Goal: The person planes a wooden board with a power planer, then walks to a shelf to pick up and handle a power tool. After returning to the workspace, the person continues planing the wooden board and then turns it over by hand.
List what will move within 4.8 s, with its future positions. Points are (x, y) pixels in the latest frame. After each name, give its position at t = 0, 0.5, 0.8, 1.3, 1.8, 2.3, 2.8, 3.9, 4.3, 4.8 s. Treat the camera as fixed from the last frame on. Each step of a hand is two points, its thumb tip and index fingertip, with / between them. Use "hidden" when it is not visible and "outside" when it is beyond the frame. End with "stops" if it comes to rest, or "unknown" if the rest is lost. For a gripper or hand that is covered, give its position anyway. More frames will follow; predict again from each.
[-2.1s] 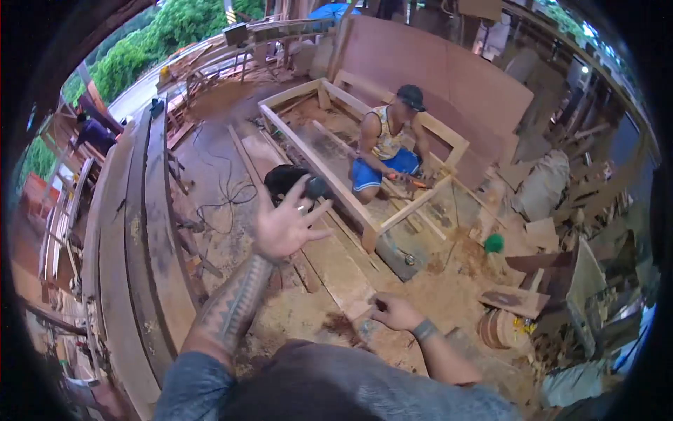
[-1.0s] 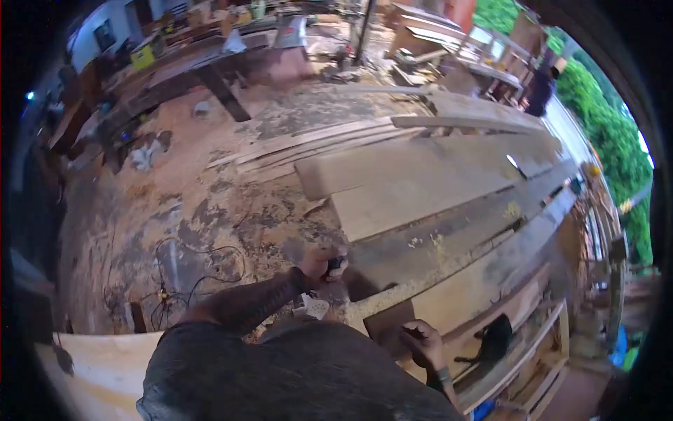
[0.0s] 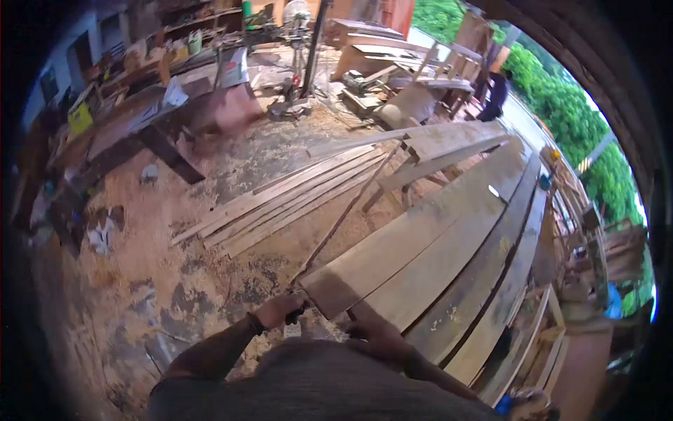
small black tool with a metal tip: (296, 313) (267, 244) (231, 175) (238, 118) (241, 76) (286, 75) (256, 64) (197, 54) (206, 47) (202, 50)
left hand: (304, 308)/(308, 304) (257, 248)/(253, 216) (204, 174)/(209, 163) (224, 121)/(226, 123) (232, 78)/(232, 81) (213, 17)/(216, 17) outside (165, 18)/(167, 17) (162, 18)/(165, 17) (178, 29)/(179, 32)
right hand: (347, 342)/(348, 329) (259, 252)/(266, 243) (223, 180)/(230, 175) (232, 118)/(235, 117) (238, 75)/(238, 77) (281, 77)/(286, 78) (254, 65)/(257, 67) (195, 55)/(197, 56) (204, 48)/(207, 49) (201, 50)/(202, 51)

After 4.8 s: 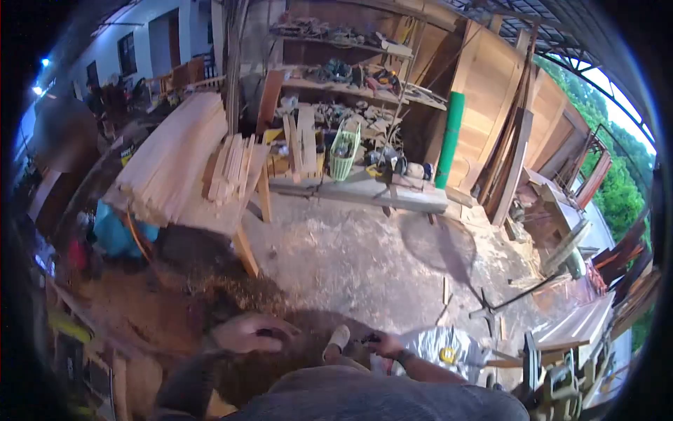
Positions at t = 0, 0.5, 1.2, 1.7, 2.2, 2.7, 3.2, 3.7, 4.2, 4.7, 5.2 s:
small black tool with a metal tip: (370, 339) (387, 247) (382, 129) (385, 45) (361, 31) (354, 32) stops
left hand: (280, 346)/(289, 343) (270, 249)/(267, 256) (336, 98)/(333, 99) (360, 49)/(358, 47) stops
right hand: (368, 345)/(368, 337) (386, 253)/(381, 248) (380, 132)/(379, 128) (382, 48)/(383, 43) (362, 34)/(359, 29) (356, 34)/(352, 30) stops

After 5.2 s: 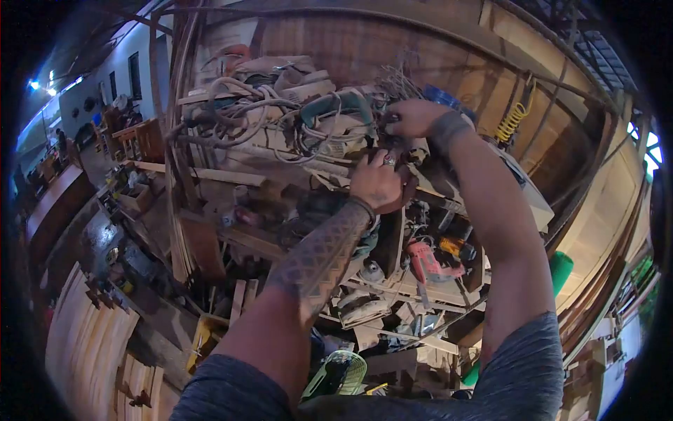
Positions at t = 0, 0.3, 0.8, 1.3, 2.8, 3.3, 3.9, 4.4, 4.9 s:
left hand: (411, 183)/(400, 172) (410, 184)/(402, 173) (405, 176)/(398, 168) (407, 181)/(398, 173) (411, 192)/(407, 181) outside outside unknown
right hand: (388, 129)/(393, 118) (384, 133)/(392, 121) (391, 137)/(386, 121) (389, 140)/(389, 123) (413, 242)/(417, 222) outside outside unknown

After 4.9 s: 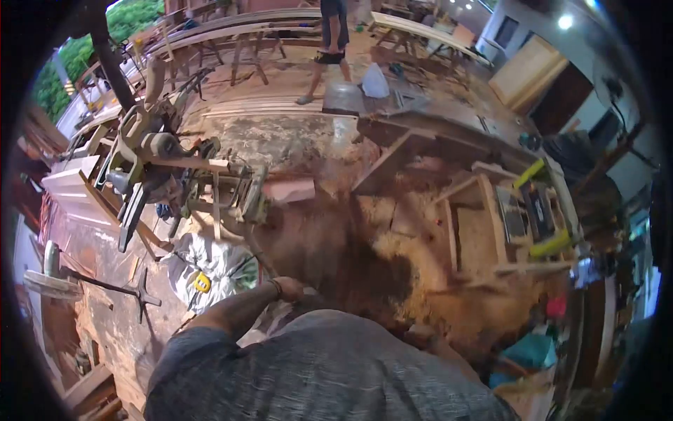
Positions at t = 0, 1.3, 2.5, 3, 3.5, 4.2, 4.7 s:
left hand: (298, 300)/(297, 296) (286, 140)/(284, 145) (297, 63)/(292, 66) (331, 45)/(330, 48) (356, 16)/(356, 18) (337, 11)/(333, 11) (323, 9)/(317, 9)
right hand: (404, 330)/(407, 332) (353, 106)/(354, 111) (330, 65)/(333, 70) (355, 43)/(357, 47) (382, 59)/(383, 61) (371, 17)/(372, 19) (362, 16)/(363, 18)

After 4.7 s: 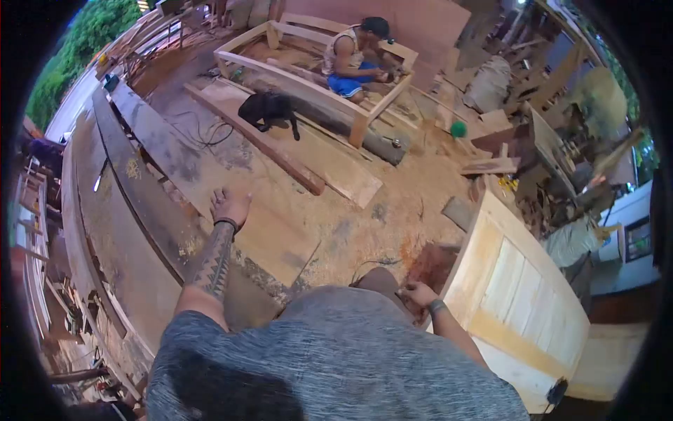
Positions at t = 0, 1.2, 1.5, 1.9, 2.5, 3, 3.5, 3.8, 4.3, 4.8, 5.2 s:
left hand: (248, 197)/(223, 186) (192, 139)/(171, 141) (176, 127)/(158, 134) (153, 107)/(139, 116) (130, 94)/(120, 101) (113, 84)/(105, 88) (106, 74)/(105, 78) (106, 76)/(106, 79) (104, 83)/(106, 84) (105, 80)/(106, 76) (104, 80)/(106, 76)
right hand: (398, 292)/(402, 289) (316, 108)/(322, 109) (284, 90)/(288, 91) (254, 89)/(257, 89) (193, 66)/(197, 66) (180, 56)/(183, 57) (167, 50)/(167, 51) (136, 57)/(138, 58) (108, 75)/(107, 77) (108, 83)/(109, 85) (107, 83)/(109, 85)

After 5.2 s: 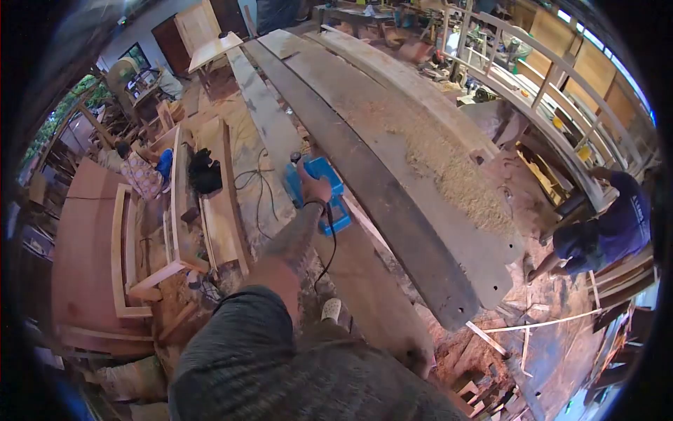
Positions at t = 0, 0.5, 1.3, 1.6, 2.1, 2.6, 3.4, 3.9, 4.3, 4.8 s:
blue corded power planer: (318, 192) (316, 194) (313, 182) (312, 186) (314, 186) (427, 351) (408, 383) (378, 384) (364, 390) (403, 382)
left hand: (323, 179)/(301, 161) (324, 175)/(301, 170) (318, 170)/(302, 160) (315, 264)/(315, 253) (268, 200)/(265, 201) (313, 146)/(302, 139) (398, 394)/(402, 392) (359, 372)/(363, 361) (346, 379)/(351, 360) (366, 306)/(364, 301)
right hand: (419, 351)/(412, 343) (417, 345)/(410, 337) (408, 341)/(408, 336) (418, 297)/(428, 288) (300, 181)/(314, 160) (410, 361)/(439, 348) (435, 377)/(425, 376) (375, 399)/(384, 389) (354, 414)/(368, 398) (424, 387)/(410, 383)

